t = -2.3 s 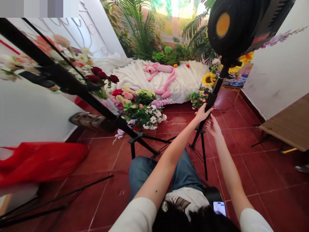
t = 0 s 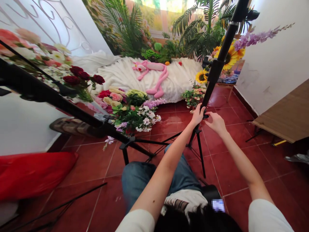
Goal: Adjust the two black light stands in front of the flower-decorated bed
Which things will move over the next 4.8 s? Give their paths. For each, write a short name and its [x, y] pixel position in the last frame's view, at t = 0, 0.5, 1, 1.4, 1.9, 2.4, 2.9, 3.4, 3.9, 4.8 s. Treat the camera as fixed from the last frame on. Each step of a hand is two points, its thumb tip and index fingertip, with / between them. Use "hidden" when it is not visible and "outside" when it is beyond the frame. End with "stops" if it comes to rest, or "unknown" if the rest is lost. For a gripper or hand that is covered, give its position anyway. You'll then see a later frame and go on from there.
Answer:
black light stand with dome reflector lamp: [51, 97] [51, 97] [51, 97] [51, 97] [51, 97] [51, 97] [51, 97] [42, 96] [49, 90] [49, 85]
black light stand with yellow LED head: [212, 81] [212, 83] [212, 83] [212, 82] [212, 82] [212, 82] [215, 79] [215, 81] [198, 113] [198, 113]
left hand: [205, 106]/[204, 105] [204, 107]/[205, 104] [204, 106]/[205, 104] [204, 106]/[205, 105] [204, 105]/[204, 105] [203, 115]/[202, 107] [130, 123]/[131, 122] [84, 108]/[80, 113] [90, 108]/[96, 112] [96, 111]/[98, 113]
right hand: [205, 120]/[205, 116] [208, 112]/[211, 113] [207, 113]/[211, 117] [203, 118]/[208, 121] [202, 115]/[206, 119] [204, 112]/[207, 120] [203, 113]/[208, 122] [204, 113]/[209, 122] [195, 118]/[194, 126] [106, 119]/[106, 120]

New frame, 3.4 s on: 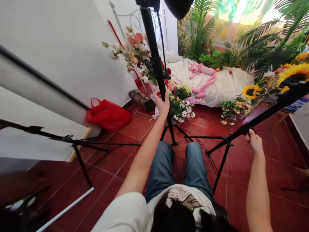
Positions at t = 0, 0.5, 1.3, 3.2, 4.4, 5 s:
black light stand with dome reflector lamp: [160, 77] [161, 75] [162, 72] [162, 75] [164, 92] [165, 92]
black light stand with yellow LED head: [282, 102] [247, 127] stops
left hand: [167, 90]/[162, 92] [167, 91]/[167, 95] [168, 94]/[168, 96] [169, 97]/[169, 98] [172, 104]/[168, 103] [172, 104]/[166, 103]
right hand: [250, 129]/[252, 141] [240, 130]/[233, 137] [169, 102]/[170, 103] unknown

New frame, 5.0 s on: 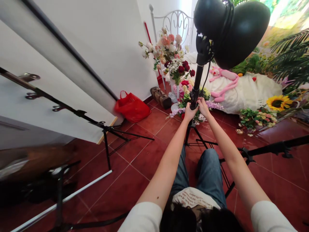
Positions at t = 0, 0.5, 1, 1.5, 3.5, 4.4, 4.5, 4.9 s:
black light stand with yellow LED head: [282, 146] [282, 146] [282, 146] [282, 146] outside outside outside [306, 135]
left hand: [198, 108]/[193, 106] [199, 108]/[192, 106] [197, 110]/[193, 106] [210, 127]/[206, 122] outside/[301, 141] [299, 140]/[292, 142] [298, 142]/[290, 143] [289, 147]/[286, 143]
right hand: [198, 99]/[197, 100] [195, 102]/[198, 99] [196, 105]/[198, 106] [252, 148]/[251, 149] [292, 156]/[293, 158] outside unknown

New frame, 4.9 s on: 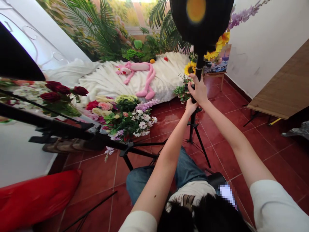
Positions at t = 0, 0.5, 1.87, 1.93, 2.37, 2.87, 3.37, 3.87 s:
left hand: [200, 101]/[197, 100] [201, 101]/[197, 101] [204, 99]/[199, 102] [204, 99]/[199, 102] [203, 98]/[198, 101] [203, 98]/[198, 100] [202, 98]/[199, 102] [168, 120]/[167, 117]
right hand: [190, 83]/[188, 74] [189, 87]/[187, 81] [197, 105]/[197, 114] [199, 105]/[197, 113] [196, 109]/[201, 112] [196, 110]/[199, 112] [199, 105]/[199, 113] [199, 104]/[201, 113]

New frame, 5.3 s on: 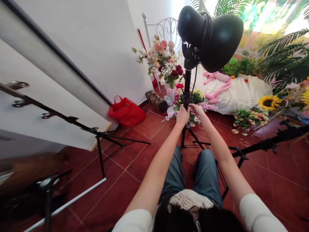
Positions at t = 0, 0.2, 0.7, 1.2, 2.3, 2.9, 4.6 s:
black light stand with dome reflector lamp: [186, 97] [186, 97] [186, 96] [185, 96] [187, 80] stops

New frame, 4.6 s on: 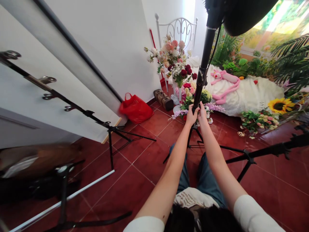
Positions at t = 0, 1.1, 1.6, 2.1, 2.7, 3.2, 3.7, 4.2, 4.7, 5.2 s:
black light stand with yellow LED head: [282, 148] [282, 148] [308, 141] outside outside outside outside outside stops
left hand: [198, 108]/[195, 105] [219, 124]/[218, 122] [292, 145]/[288, 140] [296, 147]/[292, 143] [297, 148]/[291, 144] [287, 146]/[286, 138] [295, 142]/[290, 144] [295, 142]/[289, 145] [295, 143]/[288, 145] [292, 143]/[287, 144]

